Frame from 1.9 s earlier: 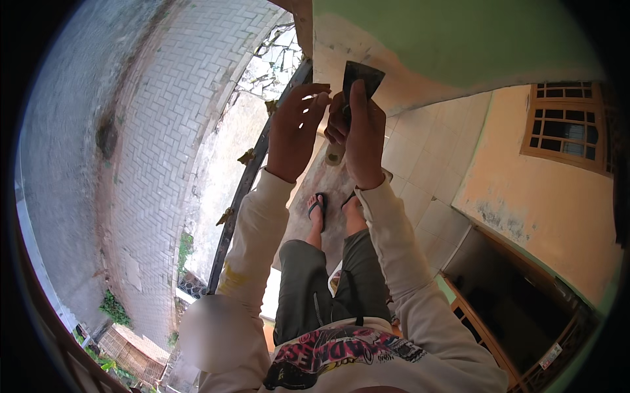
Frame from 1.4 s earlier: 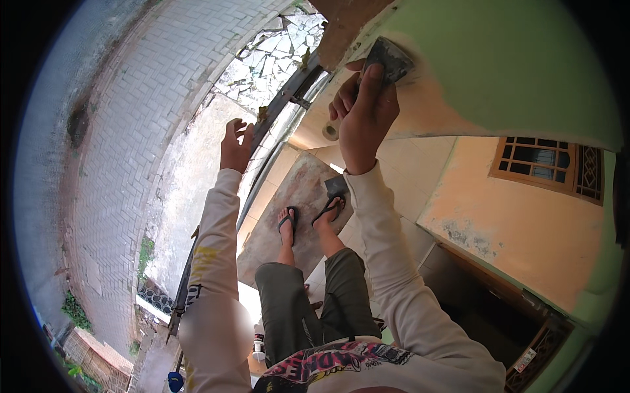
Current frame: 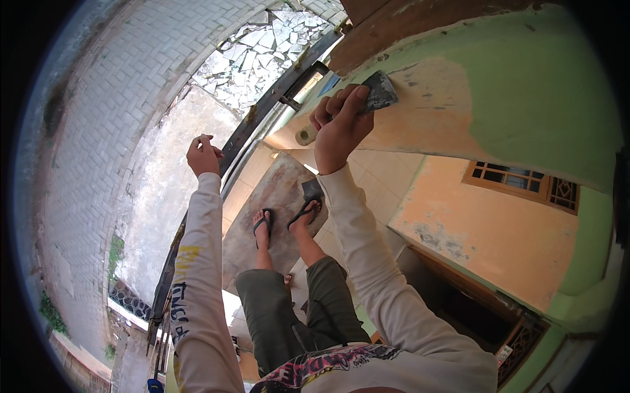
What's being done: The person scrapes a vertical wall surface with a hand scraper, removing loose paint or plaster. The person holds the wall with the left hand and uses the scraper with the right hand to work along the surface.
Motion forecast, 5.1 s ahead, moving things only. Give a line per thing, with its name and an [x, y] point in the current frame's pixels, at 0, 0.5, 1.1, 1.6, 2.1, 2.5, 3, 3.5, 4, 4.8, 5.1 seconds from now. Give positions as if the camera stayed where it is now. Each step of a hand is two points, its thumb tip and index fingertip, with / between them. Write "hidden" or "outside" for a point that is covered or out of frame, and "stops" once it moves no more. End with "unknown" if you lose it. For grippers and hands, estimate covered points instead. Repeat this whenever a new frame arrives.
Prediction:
metal hand scraper with wooden handle: [358, 104] [358, 108] [384, 99] [383, 101] [393, 99] [406, 96] [405, 101] [409, 103] [414, 102] [402, 92] [393, 78]
left hand: [207, 133]/[213, 137] [205, 143]/[215, 149] [215, 141]/[223, 151] [215, 141]/[223, 151] [216, 142]/[223, 151] [214, 140]/[221, 150] stops
right hand: [364, 83]/[347, 110] [370, 86]/[346, 108] [395, 75]/[367, 100] [399, 74]/[370, 97] [414, 71]/[381, 92] [418, 73]/[391, 103] [415, 80]/[387, 103] [419, 82]/[389, 102] [422, 82]/[393, 103] [406, 68]/[378, 93] [395, 50]/[366, 80]

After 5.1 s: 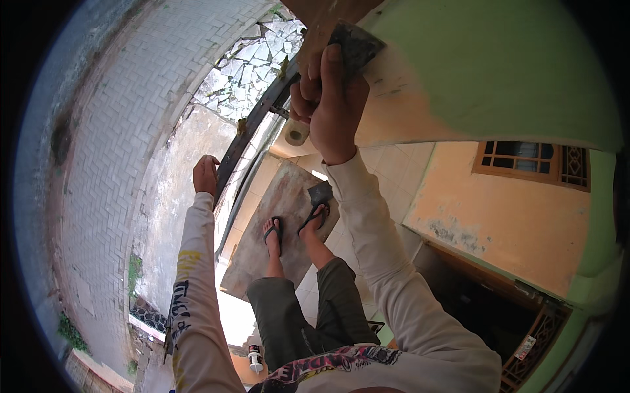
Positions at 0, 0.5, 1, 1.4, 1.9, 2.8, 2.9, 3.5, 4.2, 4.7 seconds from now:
metal hand scraper with wooden handle: [341, 73] [336, 72] [336, 74] [334, 77] [352, 94] [362, 261] [366, 260] [371, 211] [415, 153] [414, 137]
left hand: [208, 156]/[217, 165] [209, 157]/[217, 166] [207, 158]/[216, 166] [207, 157]/[215, 167] [209, 158]/[215, 167] [186, 158]/[195, 167] [184, 158]/[194, 167] [188, 162]/[197, 171] [192, 167]/[199, 177] [186, 168]/[198, 176]
right hand: [335, 45]/[316, 80] [330, 49]/[312, 80] [331, 49]/[311, 83] [331, 49]/[310, 84] [347, 78]/[328, 110] [360, 256]/[354, 255] [363, 256]/[356, 255] [367, 211]/[360, 209] [403, 158]/[420, 145] [382, 126]/[419, 129]

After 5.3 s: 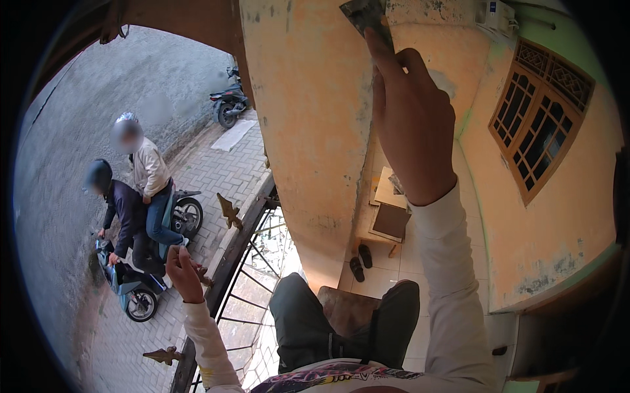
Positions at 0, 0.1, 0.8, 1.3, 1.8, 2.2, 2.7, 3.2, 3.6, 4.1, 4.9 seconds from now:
metal hand scraper with wooden handle: [376, 35] [381, 34] [381, 26] [380, 28] [379, 24] [358, 14] [396, 15] [437, 20] [377, 27] [394, 18] [399, 29]
left hand: [182, 246]/[188, 256] [182, 246]/[188, 258] [175, 245]/[176, 248] [241, 51]/[230, 50] [237, 25]/[228, 46] [236, 25]/[226, 46] [236, 26]/[230, 46] [222, 21]/[237, 39] [219, 20]/[241, 47] [220, 20]/[245, 47] [219, 24]/[246, 45]
right hand: [385, 75]/[377, 39] [383, 75]/[376, 38] [382, 64]/[384, 30] [386, 56]/[376, 19] [385, 56]/[379, 20] [361, 60]/[362, 20] [357, 42]/[361, 6] [427, 37]/[434, 23] [406, 83]/[393, 30] [400, 61]/[399, 23] [400, 58]/[402, 22]

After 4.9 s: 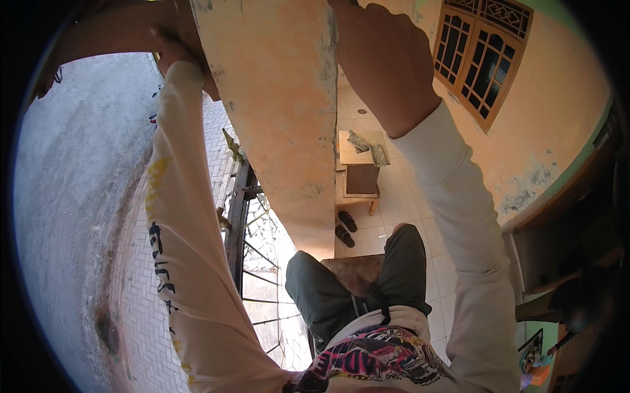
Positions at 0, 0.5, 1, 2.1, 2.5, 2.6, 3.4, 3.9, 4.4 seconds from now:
metal hand scraper with wooden handle: outside outside outside [393, 207] [393, 205] [389, 204] [395, 89] outside outside
left hand: [142, 36]/[171, 52] [142, 35]/[169, 53] [145, 34]/[174, 51] [140, 36]/[165, 55] [143, 6]/[131, 13] outside outside outside outside
right hand: [344, 15]/outside [341, 6]/outside [348, 6]/outside [389, 208]/[386, 210] [392, 208]/[385, 206] [390, 207]/[384, 206] [398, 114]/[396, 88] [334, 15]/outside [321, 17]/outside

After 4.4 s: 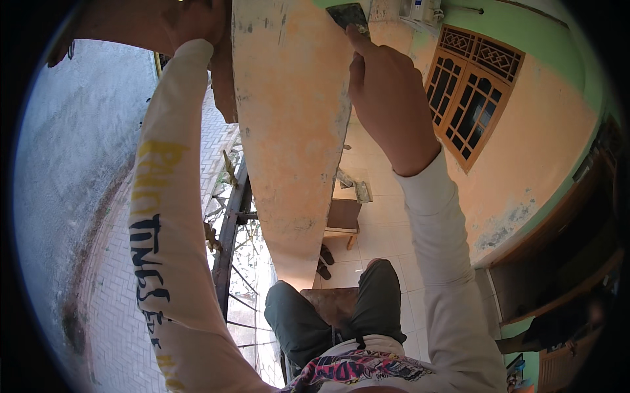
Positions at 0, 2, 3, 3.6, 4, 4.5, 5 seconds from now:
metal hand scraper with wooden handle: [356, 31] [511, 321] [464, 267] [455, 266] [441, 262] [438, 266] [429, 267]
left hand: outside/[207, 6] outside outside/[196, 4] [207, 0]/outside [206, 3]/outside outside/[201, 6] outside/[206, 5]
right hand: [356, 68]/[357, 38] [525, 311]/[515, 322] [456, 260]/[449, 270] [447, 260]/[439, 272] [431, 258]/[425, 269] [427, 265]/[423, 273] [420, 267]/[415, 274]

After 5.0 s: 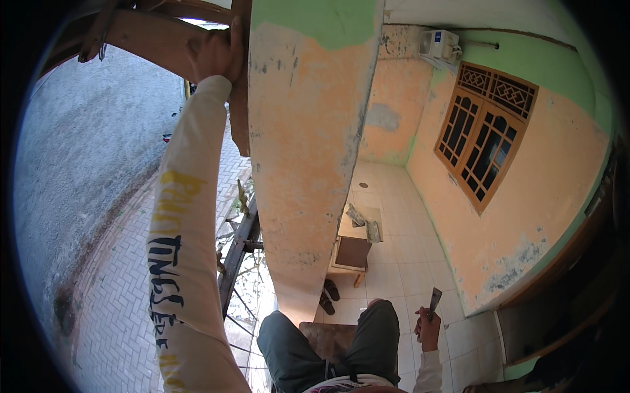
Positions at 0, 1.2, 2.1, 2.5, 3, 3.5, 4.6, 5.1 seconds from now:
metal hand scraper with wooden handle: [431, 309] [413, 298] [356, 168] [366, 201] [408, 179] [353, 180] [360, 176] [361, 207]
right hand: [422, 309]/[417, 316] [407, 291]/[405, 291] [368, 159]/[330, 133] [373, 186]/[338, 166] [403, 188]/[412, 166] [356, 195]/[356, 150] [368, 171]/[336, 136] [374, 195]/[339, 169]

